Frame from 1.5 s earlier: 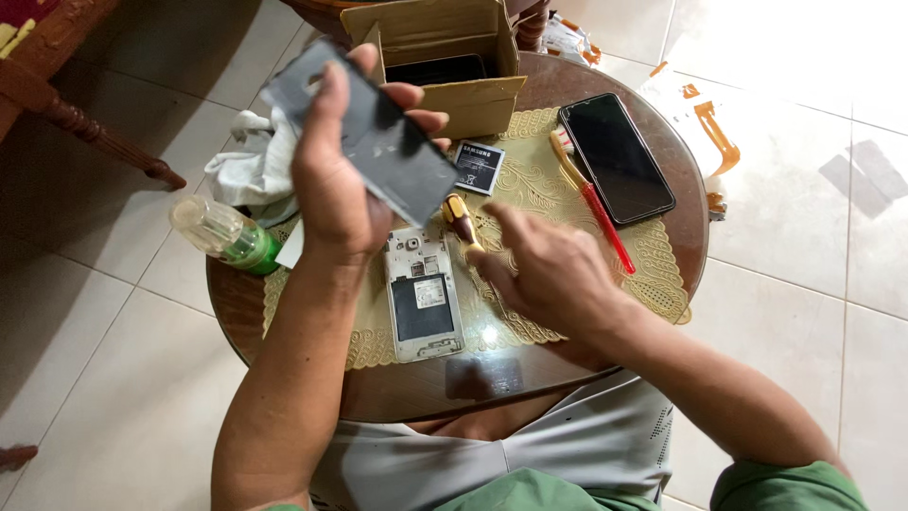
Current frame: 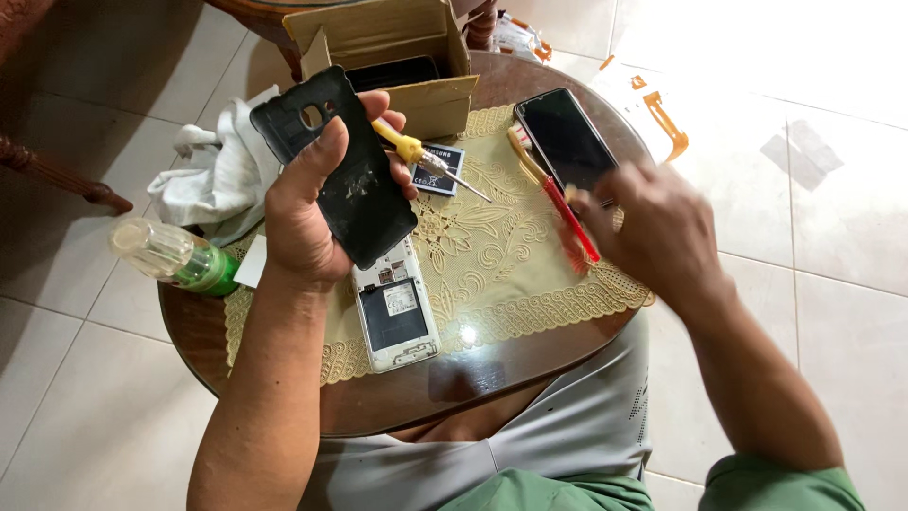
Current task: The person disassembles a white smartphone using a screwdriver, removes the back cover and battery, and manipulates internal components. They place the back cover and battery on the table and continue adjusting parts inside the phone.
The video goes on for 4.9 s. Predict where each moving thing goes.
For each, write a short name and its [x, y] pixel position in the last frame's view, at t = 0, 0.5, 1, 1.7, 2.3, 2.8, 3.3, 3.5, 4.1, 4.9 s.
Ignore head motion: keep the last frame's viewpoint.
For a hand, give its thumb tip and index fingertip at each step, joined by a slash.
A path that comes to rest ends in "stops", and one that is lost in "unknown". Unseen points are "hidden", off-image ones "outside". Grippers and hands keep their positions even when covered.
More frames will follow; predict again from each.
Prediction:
black phone back cover: [335, 166] [330, 162] [292, 144] [301, 151] [326, 152] [330, 154] [332, 158] [332, 170] [348, 180] [508, 203]
yellow and brown screwdriver: [410, 149] [392, 142] [359, 120] [374, 130] [379, 136] [379, 143] [382, 142] [385, 148] [403, 162] hidden
red and yellow toothbrush: [555, 193] [555, 158] [471, 51] [488, 87] stops
black smartphone: [569, 145] [569, 145] [569, 145] [570, 150] [558, 116] [537, 103] stops
metal screwdriver bit: [471, 187] [463, 175] [436, 152] [444, 163] [454, 168] [454, 172] [458, 171] [457, 179] [449, 204] hidden
left hand: [329, 126]/[377, 101] [326, 125]/[366, 97] [266, 103]/[319, 71] [291, 114]/[335, 82] [313, 114]/[353, 90] [314, 120]/[356, 95] [294, 112]/[355, 94] [265, 106]/[355, 105] [298, 120]/[371, 113] [488, 148]/[525, 162]
right hand: [576, 206]/[603, 199] [588, 217]/[606, 230] [558, 64]/[562, 65] [554, 210]/[604, 131] [585, 166]/[588, 95] [576, 146]/[565, 81] [563, 168]/[562, 165] [543, 177]/[547, 170] [545, 167]/[551, 164] [562, 195]/[558, 195]

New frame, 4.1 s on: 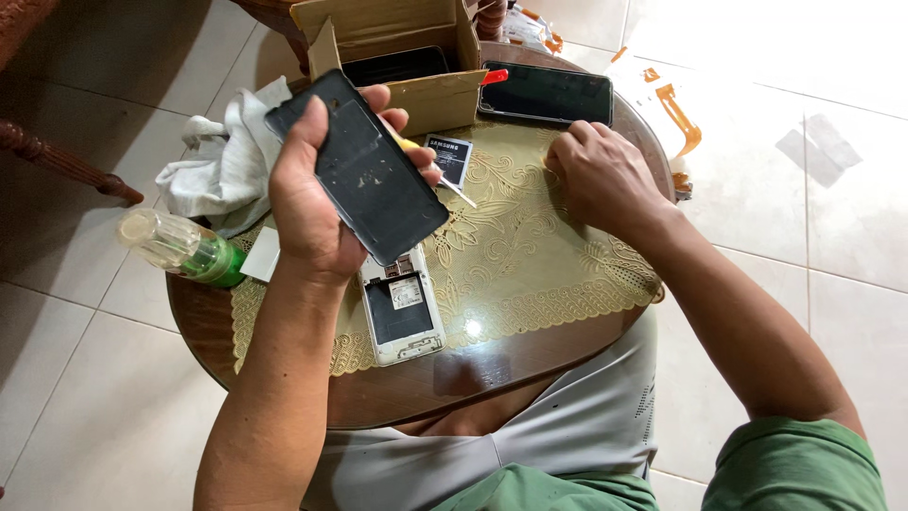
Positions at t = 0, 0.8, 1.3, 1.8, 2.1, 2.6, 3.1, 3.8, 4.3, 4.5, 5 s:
black phone back cover: [359, 166] [514, 195] [524, 190] [533, 210] [541, 224] [553, 226] stops
yellow and brown screwdriver: [413, 152] hidden hidden [607, 166] [573, 170] [489, 155] [427, 125] [413, 116] [409, 112] [404, 108] [353, 86]
left hand: [310, 106]/[383, 100] [499, 138]/[536, 154] [503, 133]/[540, 146] [538, 177]/[514, 198] [534, 180]/[490, 212] [488, 120]/[503, 138] [422, 108]/[447, 113] [406, 97]/[432, 100] [403, 94]/[429, 93] [397, 91]/[425, 91] [341, 70]/[371, 61]
right hand: [557, 159]/[562, 156] [574, 188]/[569, 187] [574, 234]/[553, 183] [620, 195]/[619, 170] [591, 199]/[588, 173] [523, 217]/[514, 186] [559, 151]/[563, 147] [549, 155]/[554, 152] [552, 151]/[557, 146] [548, 155]/[557, 150] [556, 144]/[564, 145]

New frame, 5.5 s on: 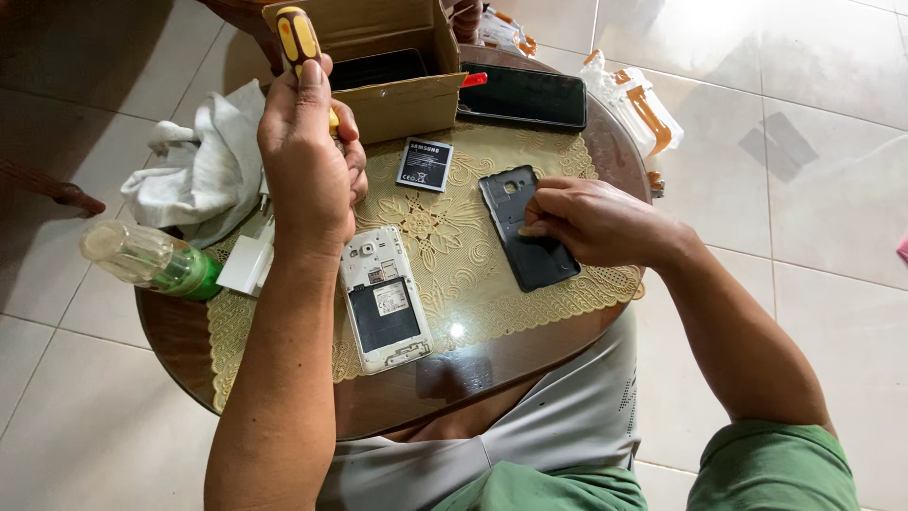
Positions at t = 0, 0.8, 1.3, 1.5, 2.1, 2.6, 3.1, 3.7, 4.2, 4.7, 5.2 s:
yellow and brown screwdriver: [315, 81] [415, 167] [433, 176] [420, 164] [344, 128] [350, 134] [418, 150] [460, 172] [315, 120] [326, 115] [327, 115]
Samsung phone battery: [424, 165] [424, 165] [435, 160] [429, 151] [392, 141] [394, 151] [405, 137] [425, 163] [423, 175] stops
left hand: [306, 69]/[334, 60] [451, 184]/[398, 194] [451, 189]/[418, 206] [421, 185]/[404, 198] [361, 132]/[355, 158] [370, 139]/[367, 171] [410, 152]/[398, 164] [438, 172]/[429, 182] [324, 125]/[308, 79] [334, 122]/[305, 77] [338, 121]/[311, 81]
right hand: [532, 232]/[540, 226] [562, 185]/[558, 181] [568, 189]/[562, 185] [570, 190]/[563, 186] [570, 191]/[564, 186] [562, 199]/[556, 194] [551, 220]/[544, 214] [543, 229]/[539, 221] [398, 185]/[389, 170] [374, 177]/[392, 172] [378, 175]/[395, 169]

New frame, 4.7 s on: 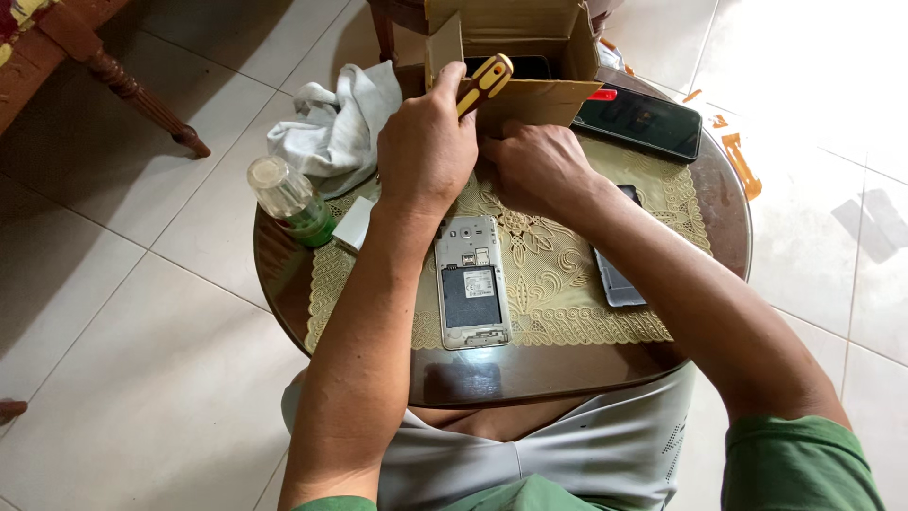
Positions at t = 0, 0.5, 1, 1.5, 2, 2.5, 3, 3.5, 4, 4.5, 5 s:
yellow and brown screwdriver: [468, 99] [472, 99] [474, 103] [467, 94] [459, 98] [486, 93] [488, 84] [489, 87] [559, 132] [547, 138] [531, 170]
left hand: [474, 107]/[460, 62] [480, 107]/[466, 66] [482, 107]/[466, 71] [471, 101]/[463, 79] [469, 100]/[459, 78] [526, 81]/[514, 89] [534, 73]/[522, 98] [538, 74]/[525, 99] [555, 172]/[584, 152] [554, 187]/[568, 164] [536, 217]/[550, 198]
right hand: [486, 166]/[501, 164] [490, 164]/[505, 162] [491, 170]/[500, 169] [520, 231]/[516, 214] [530, 230]/[529, 217] [634, 225]/[646, 224] [635, 235]/[635, 232] [640, 230]/[634, 226] [567, 129]/[575, 79] [546, 130]/[562, 72] [530, 171]/[538, 119]

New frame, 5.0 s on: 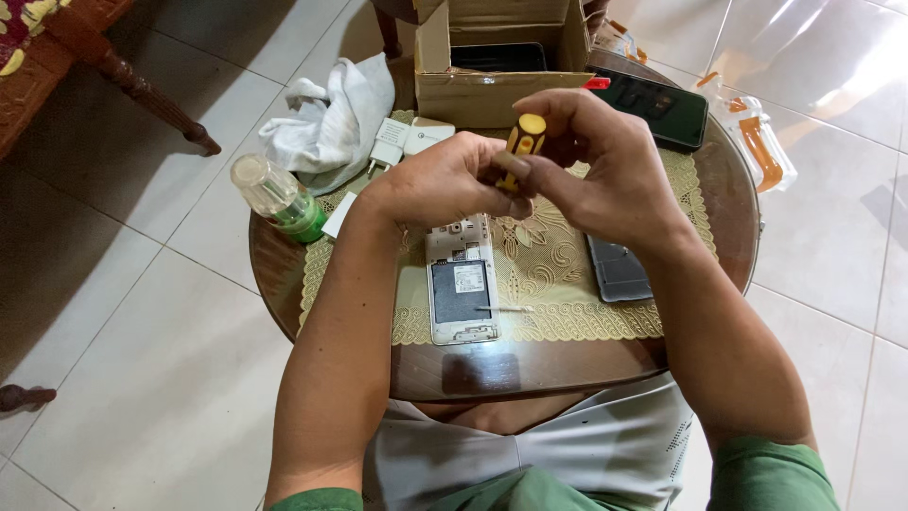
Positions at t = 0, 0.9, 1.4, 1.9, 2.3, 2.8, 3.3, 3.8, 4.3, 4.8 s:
yellow and brown screwdriver: [516, 160] [500, 107] [454, 69] [463, 77] [449, 68] [452, 69] [459, 77] [474, 67] [476, 74] [504, 116]
metal screwdriver bit: [505, 309] [531, 186] [547, 106] [543, 103] [521, 101] [517, 111] [520, 122] [531, 123] [505, 144] hidden
left hand: [523, 210]/[539, 190] [525, 118]/[529, 139] [454, 58]/[464, 63] [460, 63]/[473, 76] [446, 53]/[453, 60] [457, 53]/[456, 69] [468, 58]/[475, 80] [485, 73]/[502, 62] [506, 94]/[503, 82] [536, 136]/[521, 130]
right hand: [512, 162]/[519, 107] [547, 293]/[550, 284] [574, 89]/[572, 90] [570, 100]/[572, 95] [543, 125]/[550, 119] [537, 128]/[541, 132] [530, 138]/[544, 140] [549, 130]/[545, 145] [527, 159]/[504, 152] [500, 199]/[493, 182]

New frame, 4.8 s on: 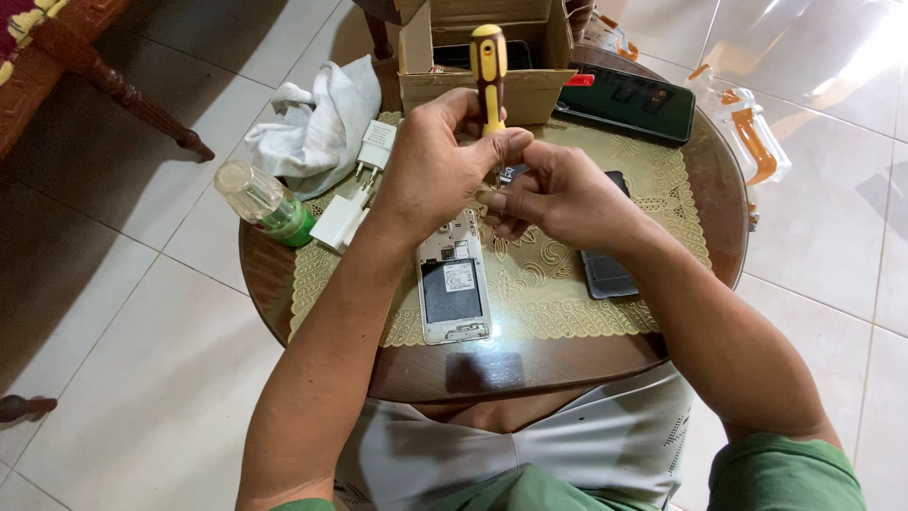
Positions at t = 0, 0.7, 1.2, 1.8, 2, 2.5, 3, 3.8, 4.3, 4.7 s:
yellow and brown screwdriver: [492, 111] [486, 188] [502, 223] stops
white smartphone: [453, 277] [453, 277] [461, 271] [475, 267] [481, 257] [484, 153] [467, 143] [473, 145] [474, 150] [478, 150]
left hand: [525, 130]/[511, 125] [478, 221]/[429, 212] [444, 251]/[428, 222] [467, 259]/[452, 197] [470, 249]/[458, 207] [483, 111]/[517, 132] [455, 95]/[489, 102] [467, 99]/[499, 110] [473, 102]/[502, 118] [476, 102]/[496, 121]
right hand: [493, 193]/[486, 178] [514, 230]/[527, 231] [504, 227]/[522, 226] [500, 251]/[534, 254] [491, 278]/[530, 277] [495, 185]/[497, 195] [513, 153]/[512, 138] [509, 155]/[506, 139] [499, 158]/[503, 146] [512, 141]/[519, 141]

